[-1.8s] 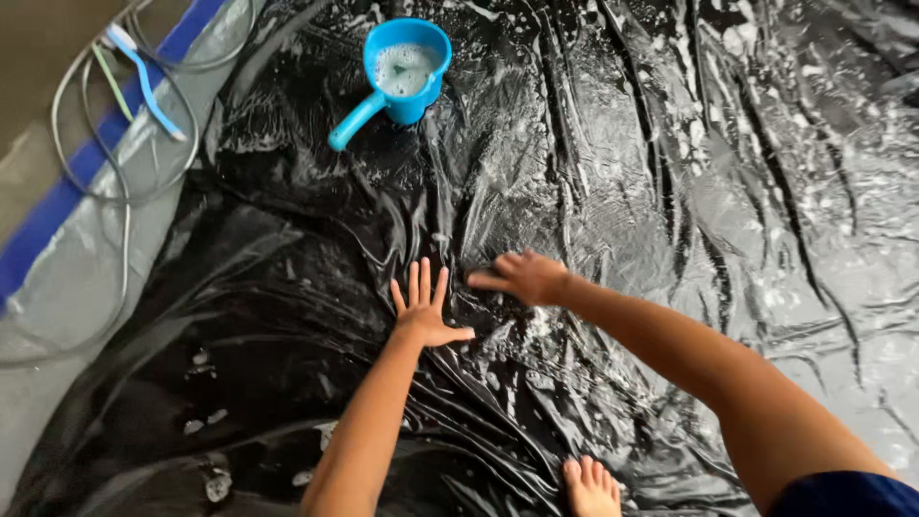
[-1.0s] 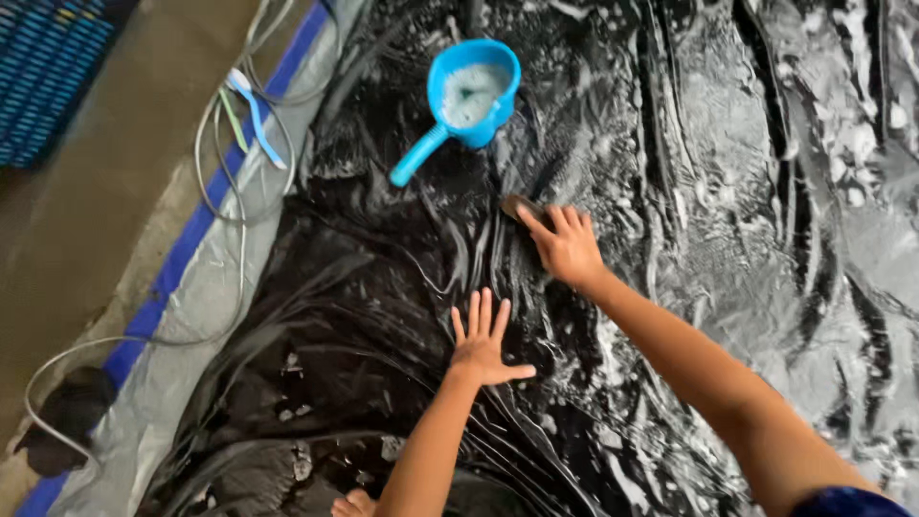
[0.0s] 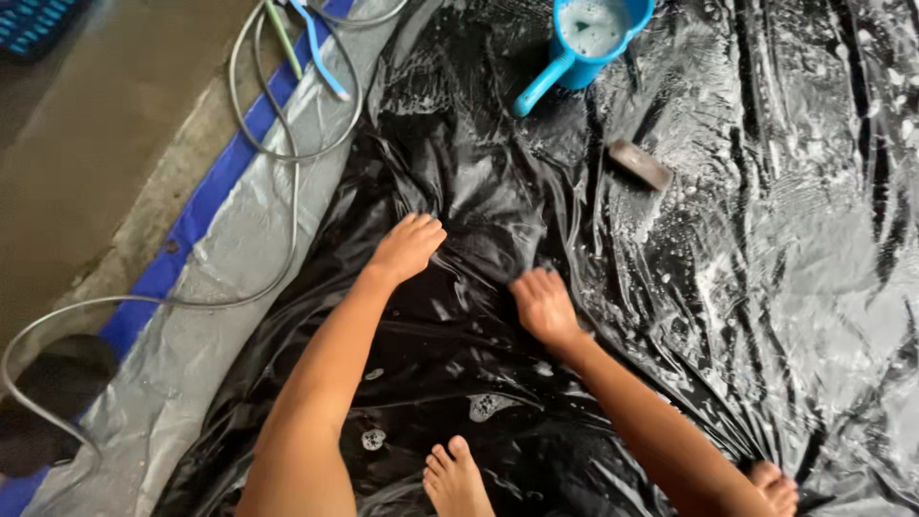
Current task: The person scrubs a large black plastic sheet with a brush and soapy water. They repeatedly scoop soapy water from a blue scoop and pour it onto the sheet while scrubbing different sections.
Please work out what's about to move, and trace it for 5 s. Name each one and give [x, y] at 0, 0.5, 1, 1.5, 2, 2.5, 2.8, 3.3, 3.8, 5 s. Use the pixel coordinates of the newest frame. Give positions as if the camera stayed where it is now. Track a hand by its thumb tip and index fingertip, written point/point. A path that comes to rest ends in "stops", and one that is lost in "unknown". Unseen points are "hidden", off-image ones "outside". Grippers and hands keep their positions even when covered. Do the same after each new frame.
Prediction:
blue plastic water scoop: [593, 34] [593, 34] [593, 34] [593, 34] [593, 34] [593, 34] [593, 34] [593, 34] [588, 27] [474, 178]
brown scrub brush: [638, 165] [638, 165] [638, 165] [638, 165] [638, 165] [638, 165] [628, 157] [588, 186] [603, 153] [489, 181]
large black plastic sheet: [603, 258] [584, 259] [571, 212] [571, 208] [562, 191] [600, 209] [618, 231] stops
left hand: [443, 249]/[446, 242] [368, 194]/[340, 172] [372, 187]/[345, 177] [323, 181]/[314, 183] [320, 196]/[315, 181] [415, 268]/[385, 199] [433, 276]/[430, 211] [520, 293]/[522, 248] [570, 80]/[536, 62] [440, 250]/[422, 243]
right hand: [514, 297]/[516, 300] [418, 290]/[426, 266] [387, 229]/[381, 185] [372, 230]/[355, 205] [367, 235]/[352, 222] [432, 311]/[420, 289] [620, 181]/[645, 144] [586, 213]/[592, 177] [591, 184]/[610, 153] [489, 201]/[491, 175]

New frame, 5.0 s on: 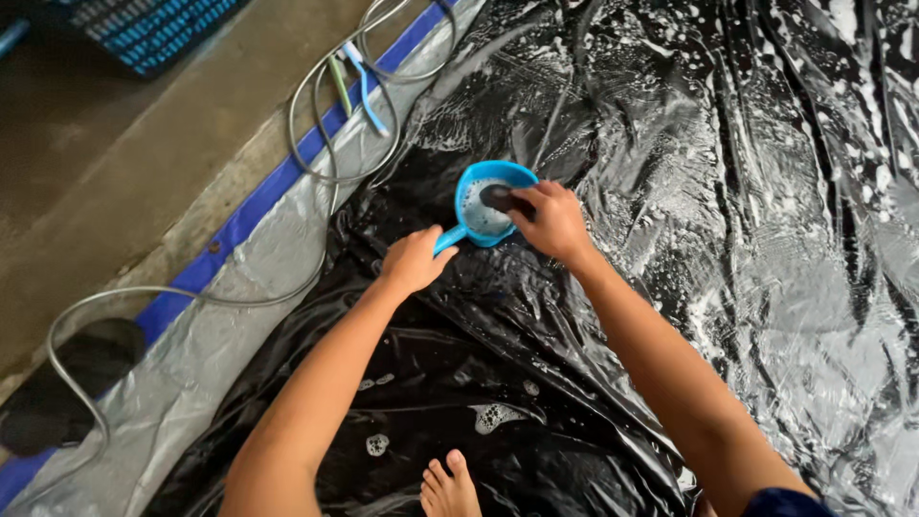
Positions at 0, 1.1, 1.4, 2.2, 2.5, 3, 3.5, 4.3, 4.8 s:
blue plastic water scoop: [492, 203] [472, 188] [474, 186] [448, 173] stops
brown scrub brush: [507, 201] [574, 229] [549, 269] [528, 249] [565, 178] [567, 161] [575, 150] [537, 129] [570, 177]
left hand: [458, 261]/[442, 255] [434, 225]/[420, 206] [434, 224]/[419, 208] [430, 232]/[424, 225] [477, 340]/[491, 304] [481, 335]/[473, 285] [494, 297]/[490, 274] [500, 281]/[499, 244] [502, 299]/[499, 243]
right hand: [506, 219]/[509, 197] [578, 249]/[587, 240] [559, 297]/[551, 283] [545, 252]/[540, 233] [564, 204]/[568, 193] [562, 186]/[568, 155] [570, 179]/[575, 149] [542, 159]/[537, 131] [576, 204]/[570, 181]

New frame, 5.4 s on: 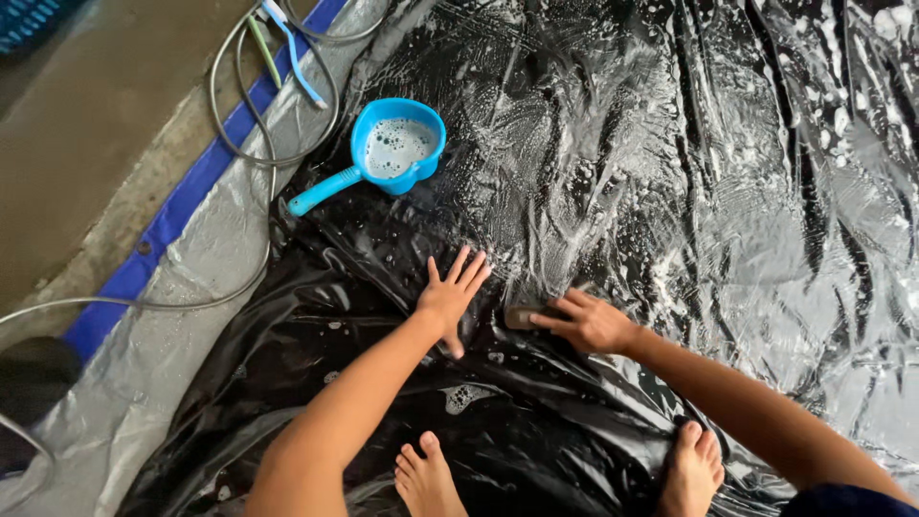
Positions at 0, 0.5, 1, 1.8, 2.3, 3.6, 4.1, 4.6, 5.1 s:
brown scrub brush: [531, 316] [515, 289] [571, 202] [575, 194] [553, 203] [420, 249] [438, 213] [447, 267] [502, 207]
left hand: [461, 367]/[490, 277] [447, 362]/[475, 289] [440, 348]/[452, 302] [499, 308]/[500, 267] [533, 276]/[532, 230] [412, 300]/[397, 284] [410, 302]/[386, 251] [408, 304]/[388, 250] [410, 303]/[400, 240]
right hand: [551, 336]/[532, 325] [526, 310]/[509, 290] [568, 230]/[567, 201] [572, 222]/[572, 191] [562, 227]/[547, 206] [436, 265]/[415, 252] [447, 240]/[428, 215] [464, 275]/[433, 269] [507, 238]/[499, 209]

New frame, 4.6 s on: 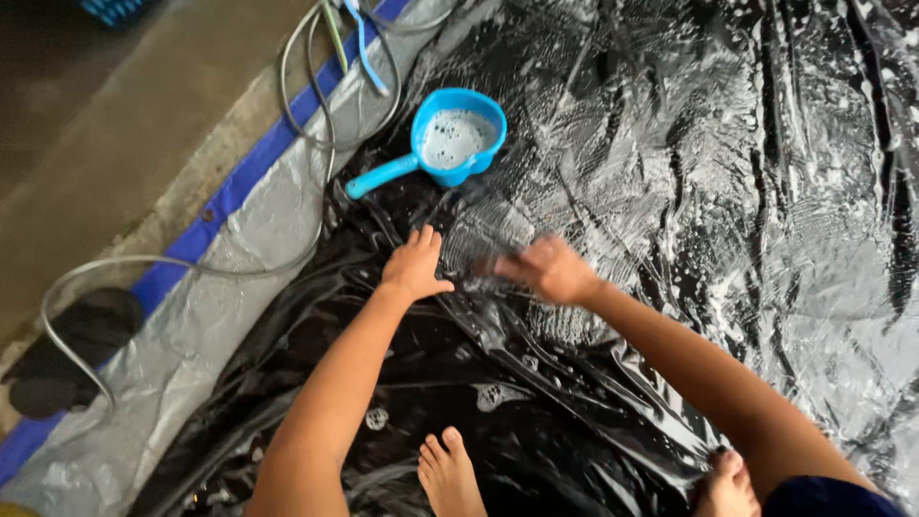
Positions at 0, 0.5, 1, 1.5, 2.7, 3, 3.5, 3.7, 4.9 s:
blue plastic water scoop: [455, 138] [455, 138] [455, 138] [458, 143] [596, 168] [603, 166] stops
brown scrub brush: [498, 267] [559, 210] [497, 260] [507, 251] [634, 179] [597, 175] [491, 170] [496, 171] [436, 176]
left hand: [453, 300]/[438, 245] [454, 299]/[450, 236] [468, 241]/[459, 228] [449, 194]/[434, 194] [602, 227]/[595, 233] [632, 253]/[605, 246] [438, 279]/[435, 238] [454, 255]/[436, 214] [440, 237]/[417, 200]
right hand: [514, 277]/[484, 267] [559, 243]/[555, 213] [511, 286]/[492, 264] [516, 282]/[508, 256] [623, 213]/[652, 184] [591, 195]/[598, 174] [500, 209]/[497, 181] [496, 203]/[495, 173] [448, 205]/[436, 184]

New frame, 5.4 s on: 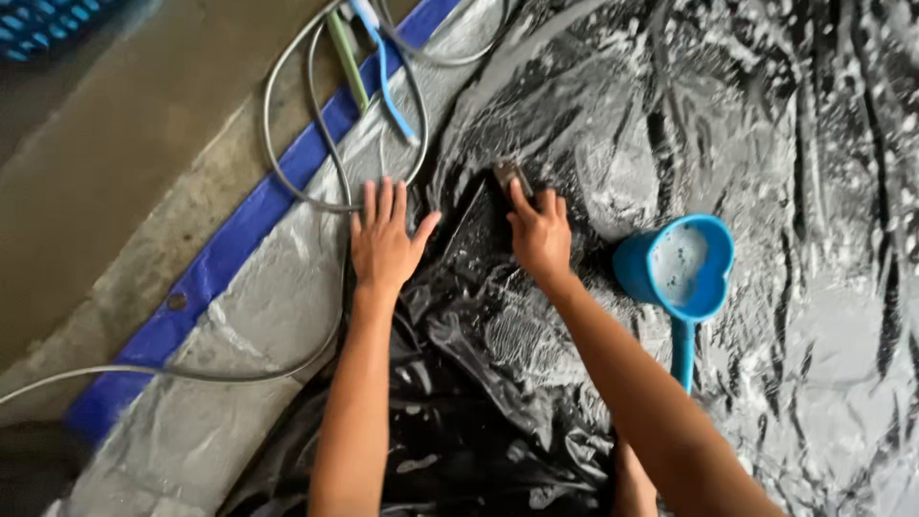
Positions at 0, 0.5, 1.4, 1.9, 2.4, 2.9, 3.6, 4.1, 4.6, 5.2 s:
brown scrub brush: [514, 184] [478, 145] [517, 114] [452, 132] [437, 187] [430, 191] [452, 201] [433, 213] [502, 232] [474, 183]
left hand: [441, 227]/[402, 193] [423, 244]/[381, 203] [429, 254]/[423, 220] [428, 259]/[426, 222] [412, 269]/[401, 251] [414, 295]/[399, 272] [416, 298]/[398, 273] [414, 302]/[410, 266] [443, 295]/[417, 258] [446, 297]/[408, 260]
right hand: [510, 226]/[514, 189] [485, 167]/[473, 139] [512, 150]/[521, 110] [465, 141]/[442, 114] [449, 213]/[436, 185] [441, 223]/[433, 193] [467, 236]/[460, 206] [441, 241]/[429, 214] [506, 275]/[500, 237] [496, 200]/[496, 159]

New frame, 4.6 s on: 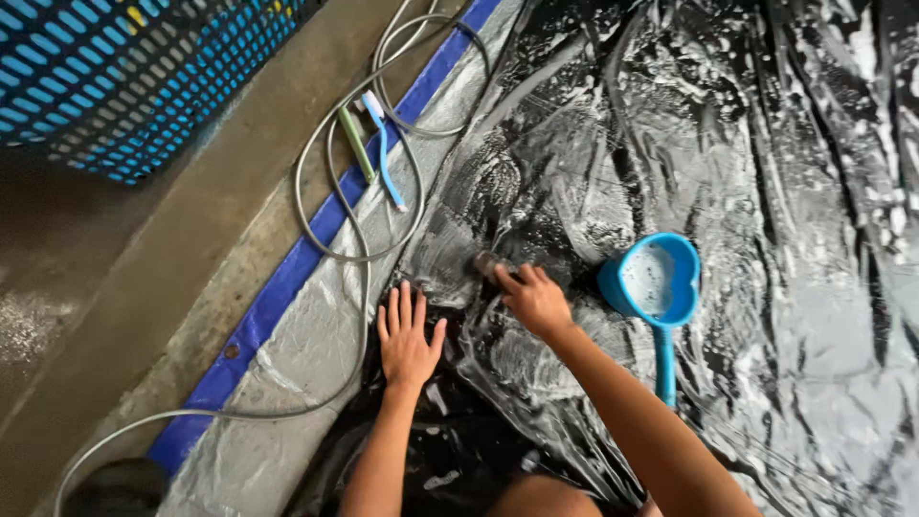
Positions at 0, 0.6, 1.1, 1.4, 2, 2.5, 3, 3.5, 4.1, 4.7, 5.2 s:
brown scrub brush: [495, 270] [467, 231] [452, 252] [450, 250] [456, 255] [456, 255] [456, 255] [456, 255] [409, 292] [388, 309] [431, 272]
large black plastic sheet: [617, 337] [617, 337] [617, 337] [617, 337] [571, 384] [583, 392] [588, 407] [582, 388] [569, 376] stops
left hand: [447, 328]/[424, 298] [452, 330]/[418, 300] [449, 332]/[417, 305] [416, 355]/[407, 312] [367, 364]/[366, 360] [377, 371]/[369, 368] [321, 388]/[320, 354] [407, 408]/[385, 356] [399, 429]/[382, 367] [393, 430]/[367, 375] [390, 435]/[363, 382]
right hand: [503, 307]/[493, 274] [487, 243]/[483, 210] [463, 283]/[448, 251] [455, 295]/[448, 248] [429, 437]/[432, 411] [411, 417]/[422, 418] [392, 447]/[400, 448] [409, 444]/[409, 400] [405, 314]/[403, 300] [383, 333]/[376, 310] [418, 294]/[432, 267]

